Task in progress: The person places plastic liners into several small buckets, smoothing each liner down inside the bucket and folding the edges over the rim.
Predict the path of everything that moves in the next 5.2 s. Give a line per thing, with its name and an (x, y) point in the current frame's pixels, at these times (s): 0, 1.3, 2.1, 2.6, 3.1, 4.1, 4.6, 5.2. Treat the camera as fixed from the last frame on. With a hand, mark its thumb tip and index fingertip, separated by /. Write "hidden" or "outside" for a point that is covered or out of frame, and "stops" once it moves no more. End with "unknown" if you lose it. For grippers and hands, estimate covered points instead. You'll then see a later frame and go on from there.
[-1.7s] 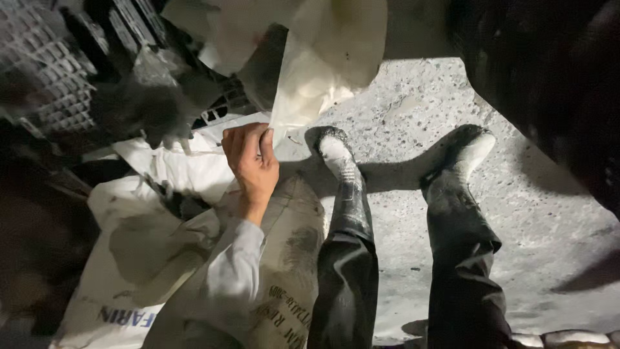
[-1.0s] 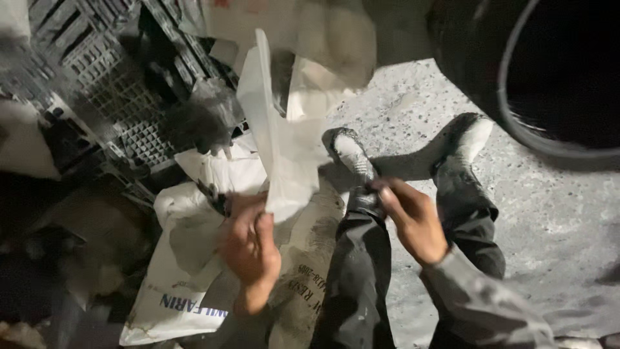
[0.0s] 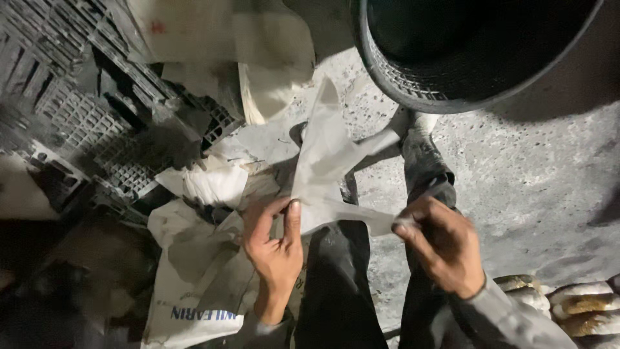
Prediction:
clear plastic liner: (327, 170) (305, 143) (370, 264) outside (525, 20) outside outside (550, 24)
left hand: (293, 207)/(287, 203) (277, 261)/(268, 247) outside outside (529, 120)/(533, 105) outside outside (444, 97)/(458, 78)
right hand: (399, 229)/(401, 226) (317, 230)/(317, 221) (352, 293)/(384, 267) (483, 259)/(495, 210) (564, 126)/(559, 100) (606, 120)/outside outside outside

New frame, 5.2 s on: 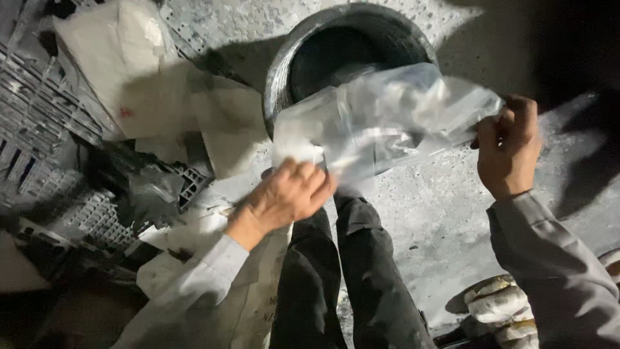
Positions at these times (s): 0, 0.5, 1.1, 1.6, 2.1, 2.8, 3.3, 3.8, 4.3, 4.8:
clear plastic liner: (383, 121) (358, 126) (353, 128) (344, 120) (339, 130) (335, 128) (337, 123) (342, 126) (350, 119) (349, 180)
gray slotted plastic bucket: (351, 82) (351, 82) (351, 82) (351, 82) (351, 82) (351, 82) (345, 131) (343, 132) (351, 125) (357, 182)
left hand: (323, 181)/(327, 169) (294, 175)/(297, 168) (277, 169)/(241, 151) (276, 109)/(238, 91) (268, 88)/(235, 78) (254, 106)/(236, 91) (240, 182)/(225, 180) (365, 101)/(322, 87) (324, 148)/(308, 136) (292, 224)/(272, 210)
right hand: (493, 117)/(502, 107) (476, 93)/(468, 86) (419, 149)/(454, 133) (419, 41)/(417, 25) (384, 53)/(385, 48) (392, 60)/(392, 51) (433, 98)/(433, 84) (412, 125)/(421, 105) (416, 137)/(436, 115) (462, 162)/(476, 157)

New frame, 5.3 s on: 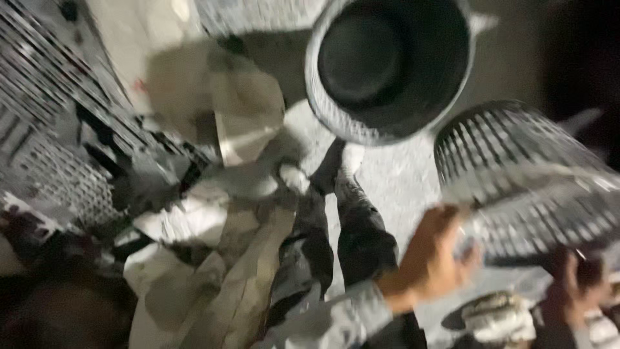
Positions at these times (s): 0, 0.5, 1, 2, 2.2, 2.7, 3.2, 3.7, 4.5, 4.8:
clear plastic liner: (538, 199) (463, 157) (490, 136) stops
gray slotted plastic bucket: (528, 184) (464, 151) (488, 139) stops
clear plastic liner: hidden hidden (261, 117) (263, 122) (261, 122) (221, 122) (211, 184) (382, 196) (407, 120) (413, 98)
left hand: (476, 242)/(470, 209) (299, 192)/(297, 184) (270, 141)/(264, 138) (273, 146)/(269, 138) (259, 149)/(258, 148) (209, 149)/(205, 148) (237, 236)/(238, 224) (400, 346)/(407, 330) (393, 167)/(395, 153) (426, 151)/(420, 133)
right hand: (556, 250)/(558, 255) (463, 173)/(463, 179) (474, 213)/(466, 211) (327, 236)/(333, 231) (329, 232)/(337, 224) (308, 212)/(310, 205) (229, 204)/(233, 161) (409, 262)/(417, 223) (443, 131)/(455, 102) (430, 154)/(429, 140)

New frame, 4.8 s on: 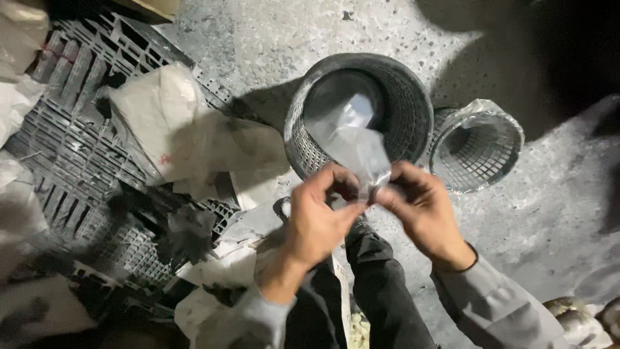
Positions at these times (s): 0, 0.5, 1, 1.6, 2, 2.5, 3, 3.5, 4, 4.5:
clear plastic liner: (354, 145) (346, 144) (341, 145) (338, 131) (401, 119) (370, 115) (371, 124) (396, 155) (355, 152) (351, 145)
left hand: (369, 200)/(357, 185) (238, 95)/(227, 92) (269, 95)/(264, 93) (315, 139)/(310, 121) (338, 191)/(340, 187) (329, 185)/(328, 179) (337, 204)/(341, 196) (329, 218)/(337, 200) (269, 179)/(272, 168) (280, 141)/(262, 133)
right hand: (381, 197)/(380, 182) (447, 207)/(460, 210) (427, 193)/(442, 178) (383, 165)/(375, 154) (521, 89)/(508, 77) (450, 143)/(433, 136) (412, 156)/(378, 145) (501, 194)/(469, 166) (472, 129)/(465, 98) (440, 118)/(430, 101)

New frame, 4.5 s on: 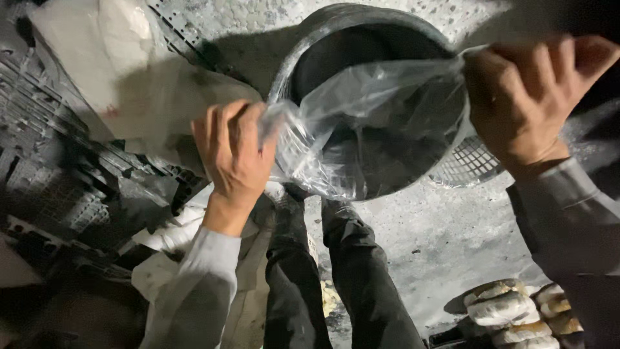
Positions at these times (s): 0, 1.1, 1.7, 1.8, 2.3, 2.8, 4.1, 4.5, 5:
clear plastic liner: (368, 126) (377, 122) (393, 97) (391, 100) (362, 93) (371, 89) (440, 340) outside outside
gray slotted plastic bucket: (368, 105) (368, 105) (401, 97) (409, 96) (446, 42) (400, 84) outside outside outside
left hand: (281, 114)/(260, 103) (290, 67)/(277, 51) (372, 164)/(365, 138) (421, 122)/(376, 77) (377, 72)/(355, 33) (304, 118)/(280, 106) (402, 348)/(373, 288) (439, 266)/(412, 221) outside/(429, 335)
right hand: (478, 104)/(478, 82) (454, 34)/(461, 26) (483, 106)/(476, 79) (479, 75)/(470, 67) (488, 102)/(498, 71) (464, 79)/(482, 66) outside outside (538, 346)/outside

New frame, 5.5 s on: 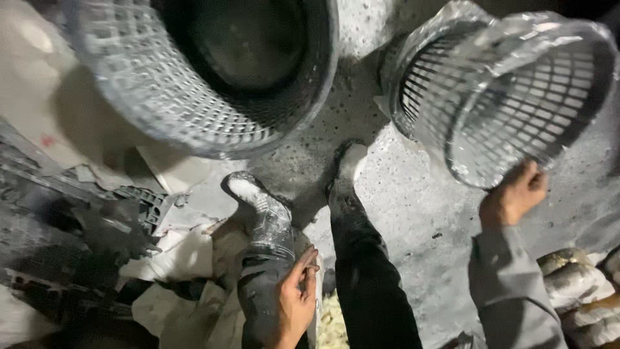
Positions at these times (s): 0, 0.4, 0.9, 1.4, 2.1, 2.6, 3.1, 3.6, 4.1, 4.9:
clear plastic liner: (518, 102) (394, 78) (333, 12) stops
gray slotted plastic bucket: (518, 105) (462, 62) (468, 71) stops
clear plastic liner: hidden hidden (182, 135) (167, 146) (76, 205) (59, 282) (137, 170) (70, 77) (159, 91) (184, 100)
left hand: (312, 271)/(313, 251) (275, 260)/(271, 248) (198, 167)/(190, 164) (164, 187)/(161, 181) (65, 247)/(61, 255) outside outside (146, 218)/(153, 198) (98, 100)/(58, 72) outside
right hand: (533, 162)/(524, 171) (491, 119)/(488, 116) (464, 224)/(478, 228) (346, 230)/(354, 216) (233, 237)/(235, 212) (59, 320)/(92, 259) (230, 176)/(241, 75) (281, 100)/(249, 20) (260, 131)/(280, 131) (310, 111)/(285, 84)

